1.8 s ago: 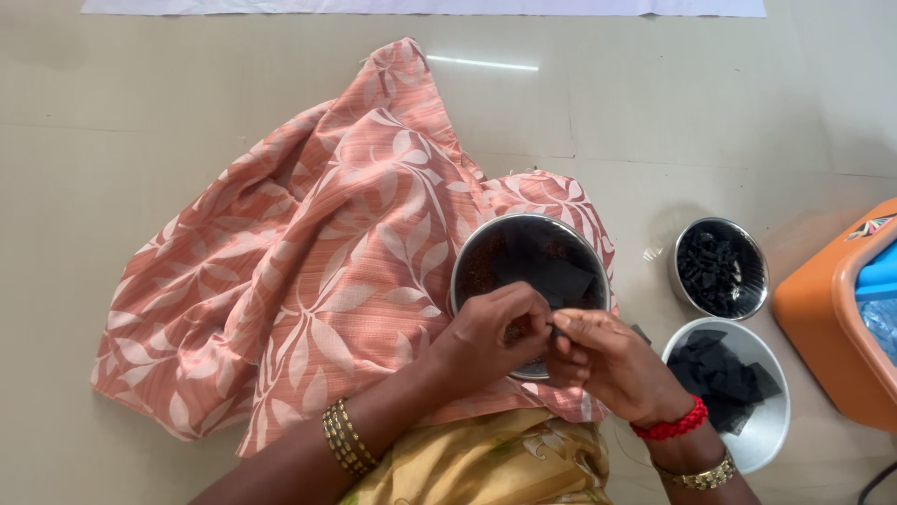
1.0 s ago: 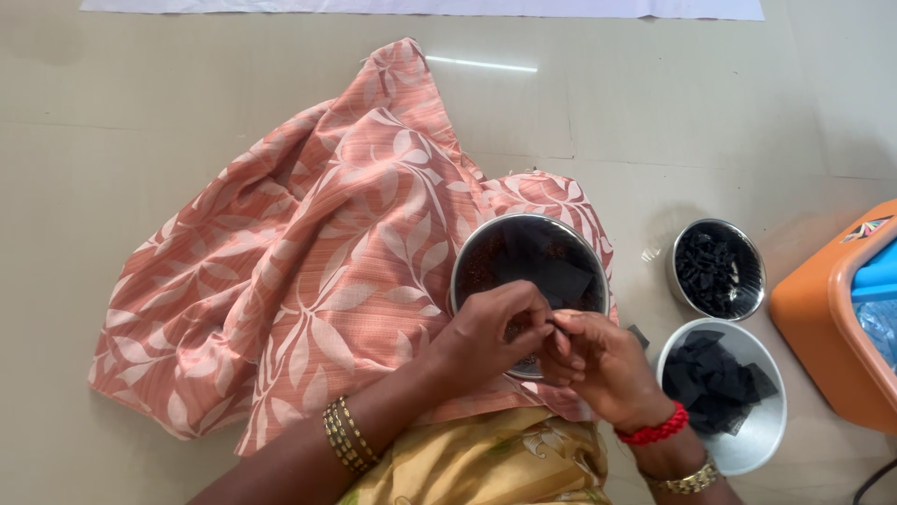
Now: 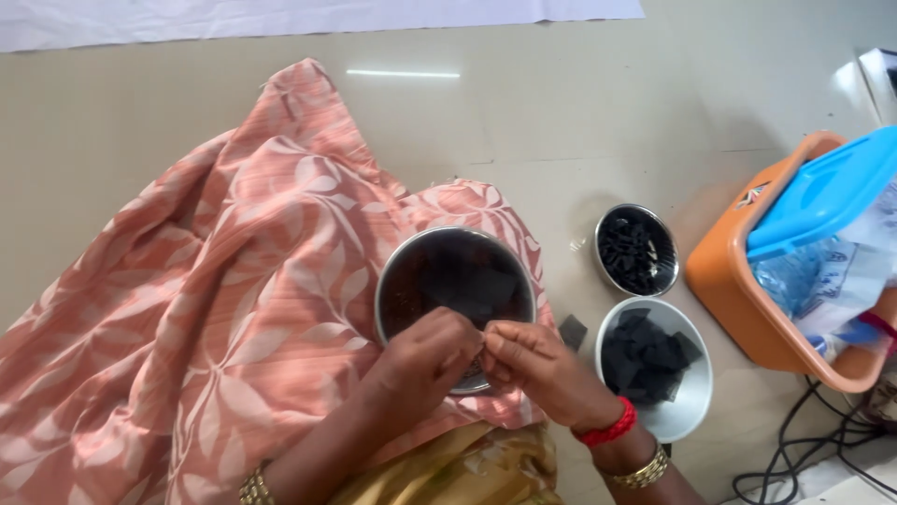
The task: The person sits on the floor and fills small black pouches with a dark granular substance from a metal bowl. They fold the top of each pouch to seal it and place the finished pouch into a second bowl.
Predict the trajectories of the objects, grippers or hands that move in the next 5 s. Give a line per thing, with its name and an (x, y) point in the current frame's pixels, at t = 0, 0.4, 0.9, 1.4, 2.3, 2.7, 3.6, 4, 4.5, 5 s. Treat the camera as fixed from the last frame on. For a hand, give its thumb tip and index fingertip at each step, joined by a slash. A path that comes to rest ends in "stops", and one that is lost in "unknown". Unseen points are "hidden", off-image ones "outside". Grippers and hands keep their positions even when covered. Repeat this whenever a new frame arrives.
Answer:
small black fabric pouch: hidden hidden hidden hidden (457, 300) (455, 307) (425, 312) (432, 315) (439, 326) (445, 332)
left hand: (476, 350)/(466, 349) (468, 331)/(472, 341) (469, 349)/(473, 342) (416, 302)/(420, 288) (446, 317)/(437, 285) (453, 311)/(446, 283) (418, 298)/(426, 292) (422, 306)/(426, 301) (424, 315)/(438, 310) (431, 321)/(449, 318)
right hand: (493, 331)/(494, 363) (484, 353)/(484, 344) (491, 340)/(492, 369) (617, 254)/(621, 260) (471, 314)/(475, 282) (482, 298)/(476, 294) (460, 334)/(457, 318) (458, 351)/(453, 347) (473, 336)/(468, 326) (469, 326)/(459, 308)

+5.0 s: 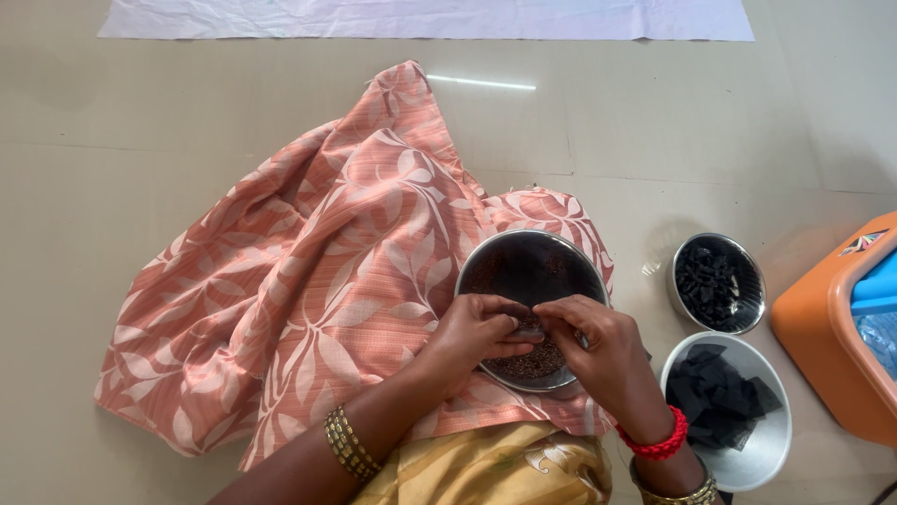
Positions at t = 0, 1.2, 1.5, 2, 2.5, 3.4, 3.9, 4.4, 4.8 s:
small black fabric pouch: (526, 328) (533, 341) (531, 342) (540, 341) (546, 339) (545, 335) (543, 338) (547, 340) (554, 336)
left hand: (512, 316)/(528, 316) (523, 328)/(535, 326) (523, 328)/(536, 327) (527, 334)/(539, 334) (541, 334)/(548, 335) (528, 327)/(536, 330) (531, 329)/(542, 332) (536, 329)/(548, 335) (558, 343)/(554, 336)
right hand: (553, 324)/(545, 305) (556, 350)/(551, 334) (548, 362)/(547, 333) (555, 357)/(551, 342) (565, 344)/(565, 335) stops

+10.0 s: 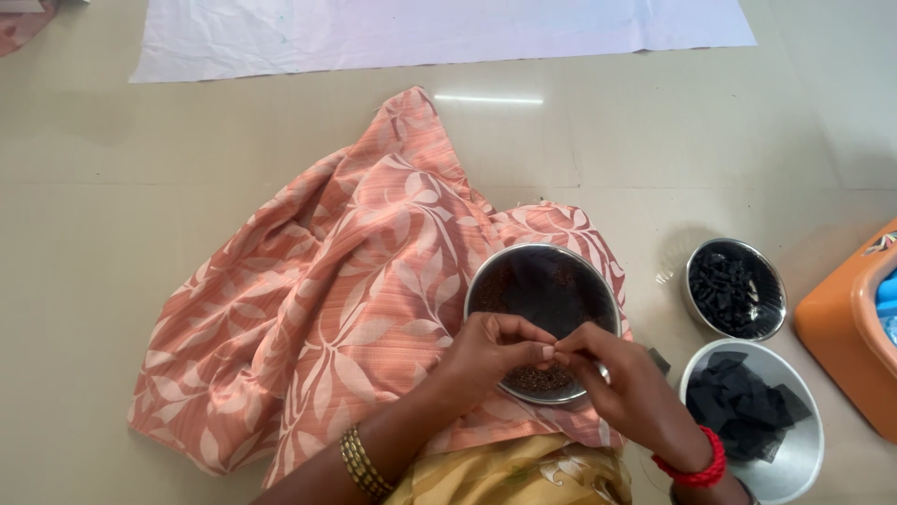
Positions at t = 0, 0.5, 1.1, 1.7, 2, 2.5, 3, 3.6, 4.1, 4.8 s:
small black fabric pouch: (555, 348) (562, 344) (564, 351) (533, 336) (559, 348) (533, 334) (580, 349) hidden hidden hidden
small black fabric pouch: hidden hidden hidden hidden hidden hidden hidden hidden (520, 299) (539, 301)
left hand: (549, 351)/(555, 349) (557, 359)/(555, 346) (559, 365)/(558, 358) (542, 347)/(539, 338) (557, 362)/(552, 350) (546, 352)/(539, 338) (568, 362)/(564, 339) (502, 305)/(505, 293) (500, 307)/(501, 288) (537, 316)/(529, 292)
right hand: (566, 363)/(564, 353) (573, 354)/(561, 334) (569, 354)/(561, 327) (565, 368)/(548, 317) (568, 359)/(558, 320) (569, 380)/(548, 321) (581, 352)/(575, 320) (710, 264)/(714, 256) (544, 305)/(533, 286) (568, 312)/(562, 304)

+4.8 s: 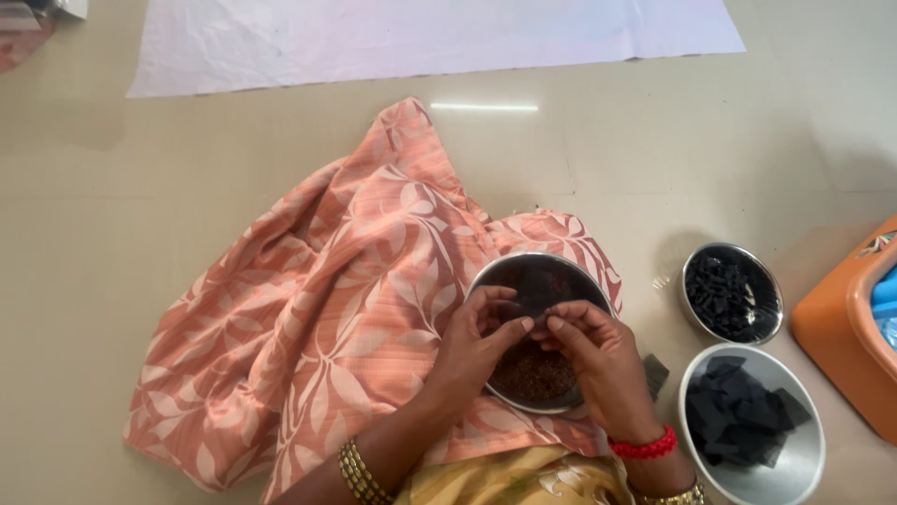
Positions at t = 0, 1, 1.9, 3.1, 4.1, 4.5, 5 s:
small black fabric pouch: (533, 310) (512, 314) (515, 328) (521, 352) (525, 352) stops
left hand: (530, 325)/(523, 301) (510, 308)/(512, 305) (505, 315)/(516, 313) (520, 344)/(538, 339) stops
right hand: (561, 321)/(555, 313) (533, 346)/(532, 312) (561, 375)/(553, 369) (551, 351)/(535, 334) (552, 350)/(546, 336) (562, 374)/(558, 341) (557, 376)/(539, 349)

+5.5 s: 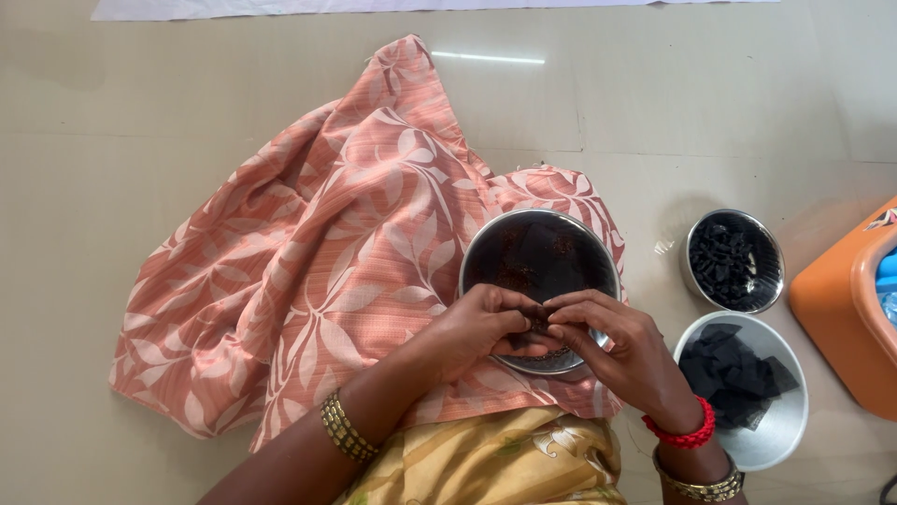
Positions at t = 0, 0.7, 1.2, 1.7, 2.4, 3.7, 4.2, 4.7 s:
small black fabric pouch: (540, 321) (542, 318) (549, 313) (545, 307) (545, 311) (559, 315) (552, 311) (545, 325)
left hand: (529, 321)/(552, 319) (532, 322)/(552, 322) (540, 310)/(557, 313) (536, 309)/(535, 300) (541, 313)/(536, 279) (549, 317)/(543, 292) (552, 314)/(548, 307) (539, 328)/(540, 324)
right hand: (559, 334)/(555, 320) (561, 329)/(557, 323) (569, 317)/(555, 307) (572, 317)/(557, 301) (565, 325)/(555, 309) (567, 324)/(549, 313) (563, 313)/(555, 309) (560, 329)/(551, 319)

